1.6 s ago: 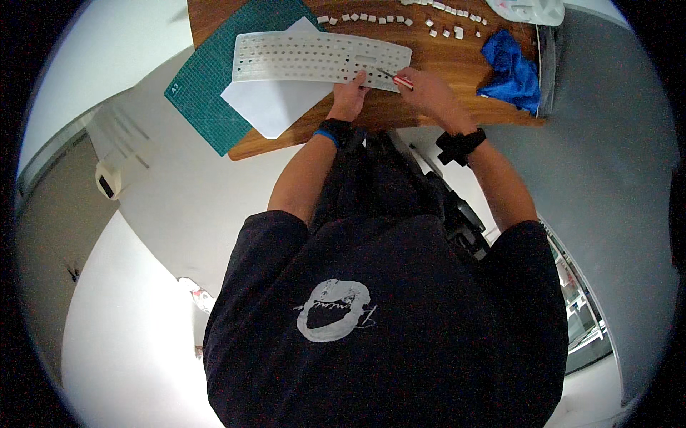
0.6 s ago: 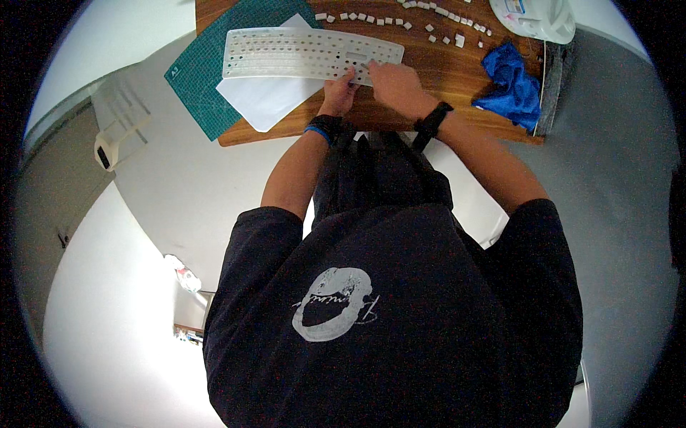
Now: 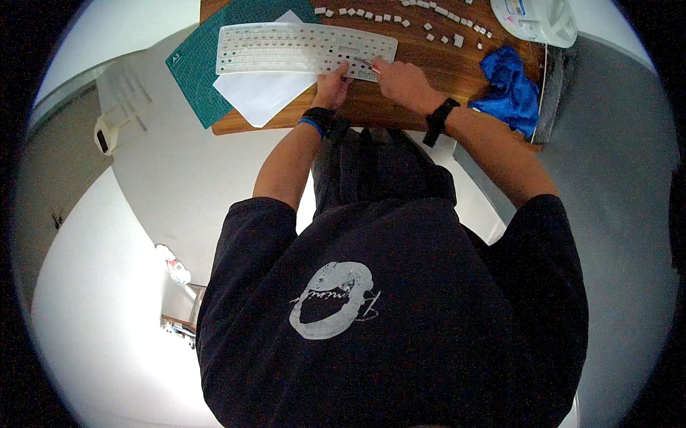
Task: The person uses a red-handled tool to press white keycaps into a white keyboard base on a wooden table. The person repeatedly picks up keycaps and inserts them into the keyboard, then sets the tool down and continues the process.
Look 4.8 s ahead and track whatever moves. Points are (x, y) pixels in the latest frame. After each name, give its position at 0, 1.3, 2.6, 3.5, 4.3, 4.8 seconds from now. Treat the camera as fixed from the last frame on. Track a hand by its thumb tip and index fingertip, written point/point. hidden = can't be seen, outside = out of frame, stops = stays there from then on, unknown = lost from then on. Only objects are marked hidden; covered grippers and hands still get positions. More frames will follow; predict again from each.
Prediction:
white keyboard base: (307, 49) (306, 50) (310, 35) (251, 68) (248, 74) (248, 74)
red-handled screwdriver: (375, 68) (380, 64) (388, 66) (409, 66) (421, 76) (421, 76)
small white keycap: hidden hidden hidden (354, 59) (339, 60) (358, 54)
small white keycap: hidden hidden hidden (369, 65) (351, 61) (376, 54)
left hand: (349, 71)/(342, 62) (348, 64)/(340, 57) (351, 59)/(344, 50) (270, 74)/(269, 66) (342, 62)/(341, 52) (362, 57)/(363, 51)
right hand: (377, 74)/(378, 65) (385, 74)/(386, 66) (387, 70)/(401, 72) (415, 72)/(417, 57) (359, 67)/(354, 51) (383, 56)/(383, 49)

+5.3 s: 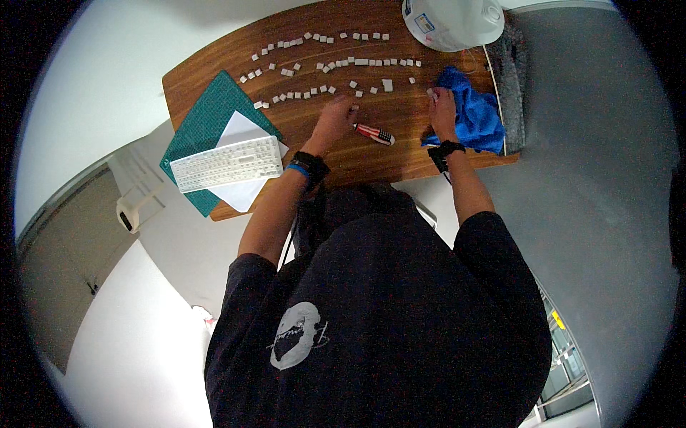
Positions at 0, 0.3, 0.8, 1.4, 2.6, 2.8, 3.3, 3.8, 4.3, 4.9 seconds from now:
white keyboard base: (227, 164) (227, 164) (227, 164) (227, 164) (227, 164) (227, 164) (229, 164) (238, 156) (247, 160) (250, 161)
red-handled screwdriver: (368, 131) (368, 131) (368, 131) (368, 131) (368, 131) (368, 131) (348, 123) (353, 121) (354, 119) (337, 138)
small white keycap: (355, 107) (369, 104) (402, 90) stops
small white keycap: (431, 93) (407, 81) (427, 88) (422, 89) (425, 83) stops
left hand: (353, 112)/(354, 104) (369, 107)/(369, 100) (397, 95)/(400, 85) (401, 89)/(403, 80) (340, 104)/(334, 94) (295, 119)/(285, 114) (241, 168)/(234, 181) (249, 160)/(240, 154) (251, 161)/(253, 155) (256, 161)/(264, 154)
right hand: (427, 94)/(432, 90) (407, 82)/(412, 78) (427, 89)/(428, 85) (421, 94)/(421, 85) (430, 80)/(432, 77) (424, 79)/(426, 75) (349, 123)/(346, 114) (352, 121)/(349, 110) (355, 115)/(353, 108) (333, 134)/(336, 128)

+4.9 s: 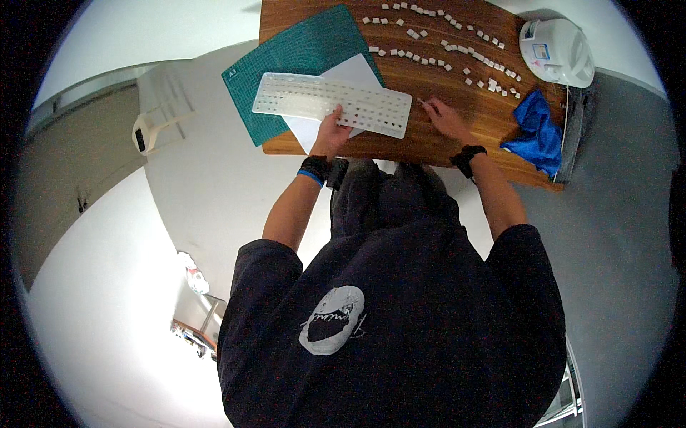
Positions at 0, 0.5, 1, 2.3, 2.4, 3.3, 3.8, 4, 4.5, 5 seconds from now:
white keyboard base: (332, 103) (338, 102) (346, 92) (349, 102) (350, 102) (363, 100) (356, 102) (354, 104) stops
red-handled screwdriver: (434, 111) (426, 115) (438, 89) (435, 117) (437, 115) (453, 105) (448, 108) stops
left hand: (338, 105)/(346, 102) (334, 125)/(328, 115) (354, 91)/(348, 75) (336, 100)/(337, 92) (335, 100)/(336, 92) (300, 97)/(310, 90) (319, 103)/(323, 95) (320, 105)/(323, 99) (325, 113)/(327, 107) (332, 113)/(333, 104)
right hand: (427, 107)/(428, 103) (406, 109)/(412, 98) (425, 89)/(428, 79) (421, 125)/(427, 116) (422, 125)/(428, 115) (442, 107)/(447, 99) (434, 109)/(440, 98) stops

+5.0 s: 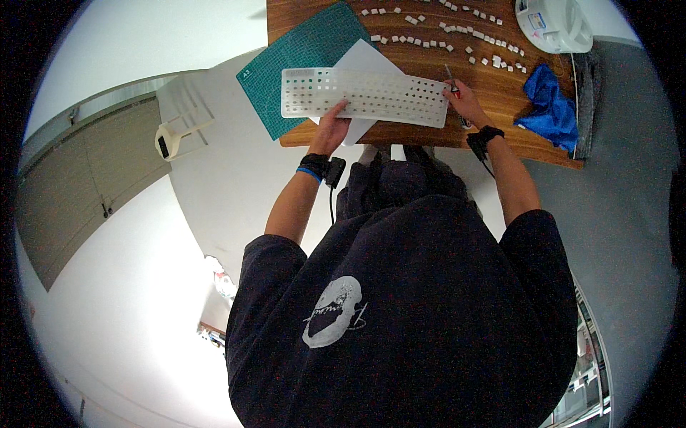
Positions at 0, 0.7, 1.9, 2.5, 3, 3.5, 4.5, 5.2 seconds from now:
white keyboard base: (366, 95) (366, 94) (363, 94) (367, 92) (374, 92) (381, 89) (394, 94) (388, 92)
red-handled screwdriver: (454, 89) (456, 91) (449, 98) (454, 95) (462, 95) (469, 95) (387, 94) (411, 101)
left hand: (343, 102)/(344, 94) (349, 99)/(349, 92) (318, 91)/(331, 83) (326, 94)/(334, 85) (302, 98)/(317, 85) (304, 90)/(316, 81) (337, 93)/(334, 88) (336, 90)/(336, 83)
right hand: (444, 90)/(445, 83) (445, 91)/(450, 84) (434, 99)/(442, 99) (439, 94)/(440, 95) (446, 96)/(446, 93) (454, 94)/(457, 93) (386, 98)/(382, 90) (407, 105)/(413, 100)

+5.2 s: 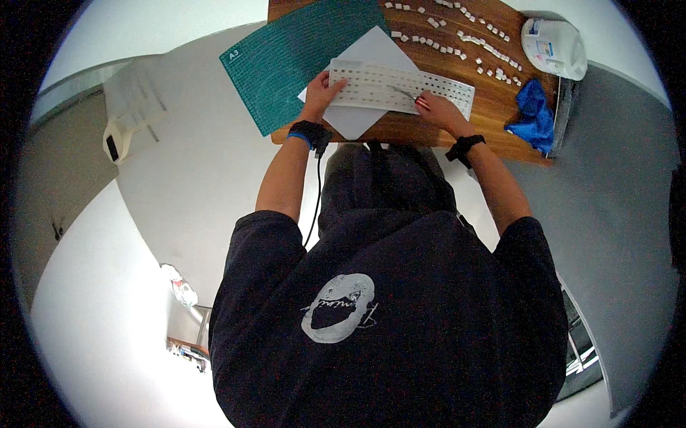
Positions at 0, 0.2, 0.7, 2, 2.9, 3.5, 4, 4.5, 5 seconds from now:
red-handled screwdriver: (420, 102) (437, 110) (438, 112) (371, 94) (371, 91) (365, 86) stops
right hand: (418, 105)/(422, 100) (432, 114)/(438, 110) (432, 113)/(438, 112) (374, 97)/(364, 84) (372, 98)/(365, 83) (364, 94)/(361, 87) (365, 95)/(360, 85) (354, 85)/(358, 93) (357, 90)/(353, 83)

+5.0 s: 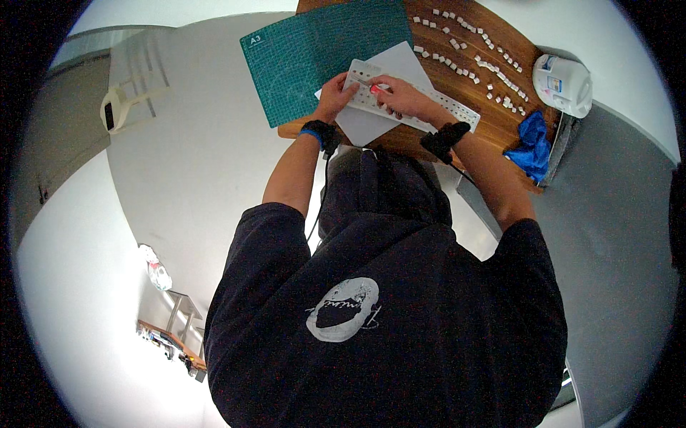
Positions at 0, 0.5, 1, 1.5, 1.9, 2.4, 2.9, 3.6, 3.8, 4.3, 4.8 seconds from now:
white keyboard base: (414, 102) (415, 100) (414, 101) (414, 102) (406, 106) (399, 116) stops
red-handled screwdriver: (378, 91) (377, 94) (376, 97) (383, 91) (397, 59) (384, 48) stops
small white keycap: hidden hidden hidden hidden hidden hidden hidden (442, 103) (475, 112) (527, 117) hidden
small white keycap: hidden hidden hidden hidden hidden hidden (375, 72) (493, 120) (510, 131) (522, 128) (522, 123)
left hand: (359, 85)/(357, 75) (360, 87)/(357, 74) (360, 87)/(355, 71) (358, 88)/(353, 75) (356, 95)/(352, 83) (345, 109)/(341, 96) (336, 81)/(325, 66) (444, 104)/(440, 101) (476, 117)/(473, 109) (526, 120)/(526, 115) (516, 115)/(519, 110)
right hand: (375, 96)/(371, 89) (379, 98)/(374, 87) (375, 100)/(371, 89) (380, 93)/(378, 80) (402, 68)/(395, 52) (371, 89)/(358, 80) (377, 80)/(376, 72) (490, 118)/(494, 110) (510, 129)/(517, 122) (524, 130)/(525, 128) (521, 125)/(525, 120)

